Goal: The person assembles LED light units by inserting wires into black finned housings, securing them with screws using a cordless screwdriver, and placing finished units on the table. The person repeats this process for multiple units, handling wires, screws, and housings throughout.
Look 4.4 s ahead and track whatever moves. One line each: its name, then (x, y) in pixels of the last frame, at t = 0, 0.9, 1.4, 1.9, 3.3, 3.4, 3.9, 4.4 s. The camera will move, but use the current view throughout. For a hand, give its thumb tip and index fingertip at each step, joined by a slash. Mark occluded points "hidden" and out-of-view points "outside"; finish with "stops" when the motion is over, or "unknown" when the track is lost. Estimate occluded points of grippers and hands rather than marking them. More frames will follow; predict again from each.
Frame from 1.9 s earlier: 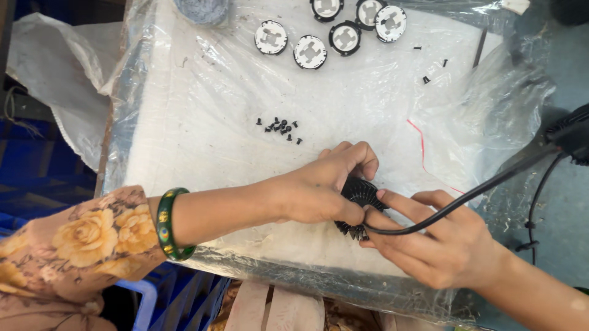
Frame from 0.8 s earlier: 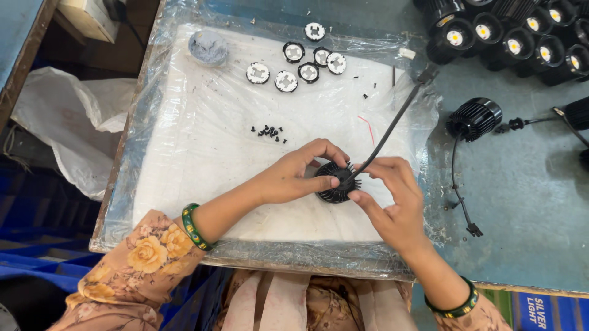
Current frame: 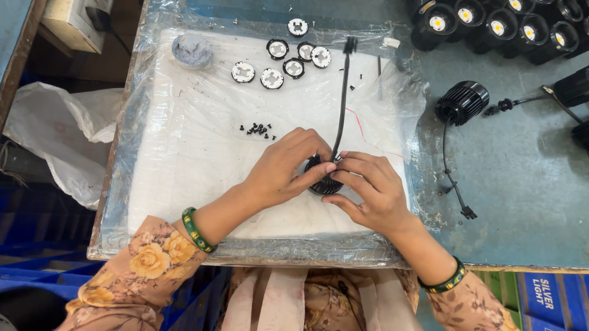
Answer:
black finned LED housing with cable: (323, 176) (323, 184) (322, 179) (326, 195) (325, 171) (320, 174) stops
left hand: (333, 169)/(324, 160) (334, 185)/(326, 173) (313, 199)/(319, 176) (306, 203)/(309, 199) (312, 196)/(314, 182) (302, 187)/(302, 162) (237, 137)/(240, 130) (309, 174)/(310, 168)
right hand: (326, 198)/(335, 174) (323, 205)/(334, 186) (321, 202)/(330, 182) (324, 221)/(330, 204) (319, 197)/(336, 165) (319, 201)/(334, 163) (323, 200)/(339, 151) (316, 199)/(332, 148)

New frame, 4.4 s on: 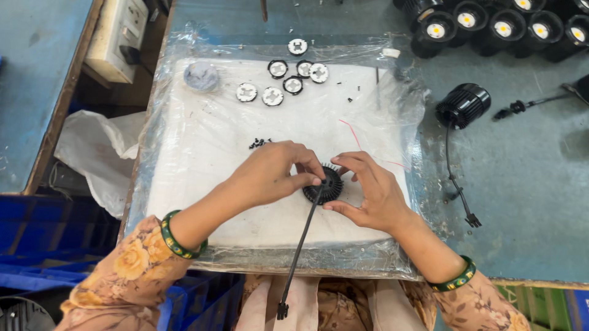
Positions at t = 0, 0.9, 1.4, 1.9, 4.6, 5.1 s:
black finned LED housing with cable: (323, 184) (314, 187) (341, 191) (355, 196) (387, 214) (389, 216)
left hand: (315, 184)/(317, 178) (314, 186)/(314, 170) (342, 185)/(353, 184) (362, 195)/(378, 188) (388, 244)/(390, 182) (390, 249)/(391, 182)
right hand: (324, 209)/(337, 159) (334, 195)/(355, 146) outside outside unknown

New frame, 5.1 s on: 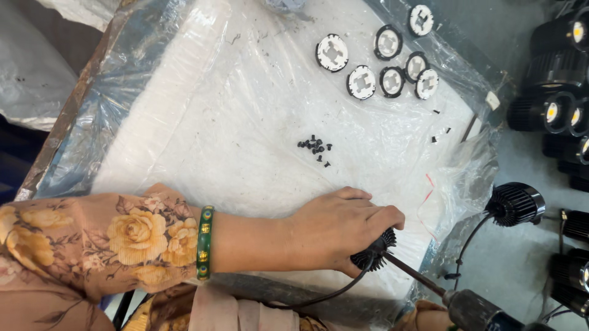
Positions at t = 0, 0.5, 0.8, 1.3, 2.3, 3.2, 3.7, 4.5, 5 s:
black finned LED housing with cable: (373, 249) (355, 224) (341, 213) (305, 243) (512, 287) (421, 314) hidden hidden hidden
left hand: (356, 277)/(396, 224) (343, 254)/(379, 208) (321, 237)/(363, 202) (275, 252)/(309, 250) (288, 239)/(319, 214) outside (285, 309)/(297, 309) (315, 201)/(333, 185) (299, 66)/(317, 40)

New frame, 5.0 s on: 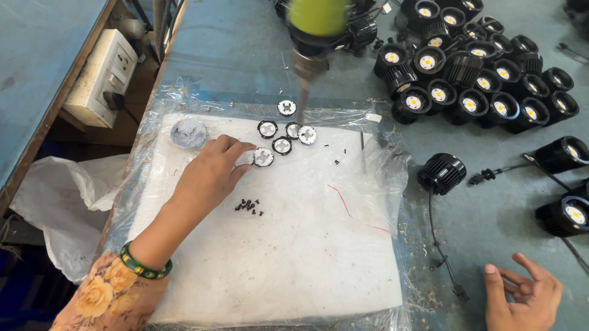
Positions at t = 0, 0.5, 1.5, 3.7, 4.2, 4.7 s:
left hand: (250, 169)/(253, 149) (261, 167)/(262, 152) (264, 135)/(272, 118) (290, 106)/(291, 94) (304, 104)/(306, 92) (296, 135)/(306, 121)
right hand: (490, 266)/(516, 264) (479, 265)/(497, 260) (480, 257)/(489, 252) (485, 240)/(492, 236) (480, 246)/(485, 241) (474, 249)/(478, 244)

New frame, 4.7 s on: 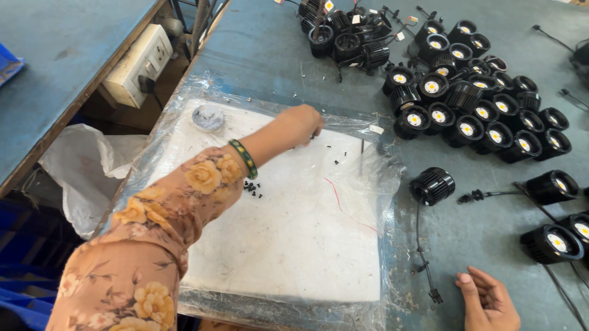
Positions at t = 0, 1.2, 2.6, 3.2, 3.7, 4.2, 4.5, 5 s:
clear zip bag with red strip: (366, 188) (366, 188) (392, 181) (393, 196) (398, 175) (418, 166) (456, 101) outside
left hand: (304, 142)/(315, 131) (319, 151)/(327, 134) (320, 165)/(321, 149) (387, 177)/(391, 171) (318, 143)/(321, 129) (306, 149)/(310, 150) (312, 163)/(315, 164) (314, 188)/(319, 188)
right hand: (464, 277)/(469, 273) (378, 222)/(389, 208) (407, 188)/(407, 185) (398, 184)/(396, 182) (398, 189)/(414, 175) (442, 176)/(447, 167) (485, 66)/(489, 68) outside

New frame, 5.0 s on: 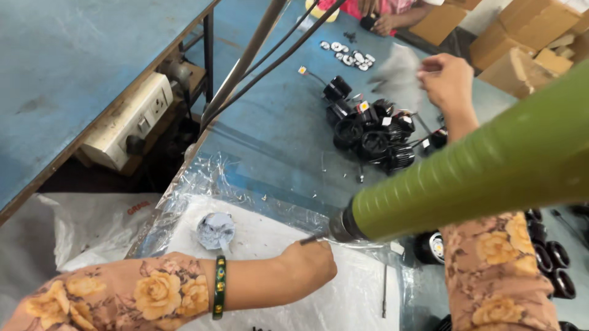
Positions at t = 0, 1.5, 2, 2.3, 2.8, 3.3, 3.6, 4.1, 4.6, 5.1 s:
clear zip bag with red strip: (398, 78) (378, 94) (378, 94) (378, 94) (378, 94) (378, 94) hidden hidden hidden hidden
round black and white LED holder: hidden (323, 74) (313, 72) (308, 71) hidden hidden hidden hidden hidden hidden
left hand: (307, 272)/(312, 271) (319, 34)/(321, 47) (332, 25)/(334, 50) (341, 32)/(337, 52) (318, 12)/(322, 15) (318, 45)/(323, 48) (292, 180)/(296, 177) (260, 290)/(259, 251) (218, 284)/(236, 276) (305, 305)/(312, 292)

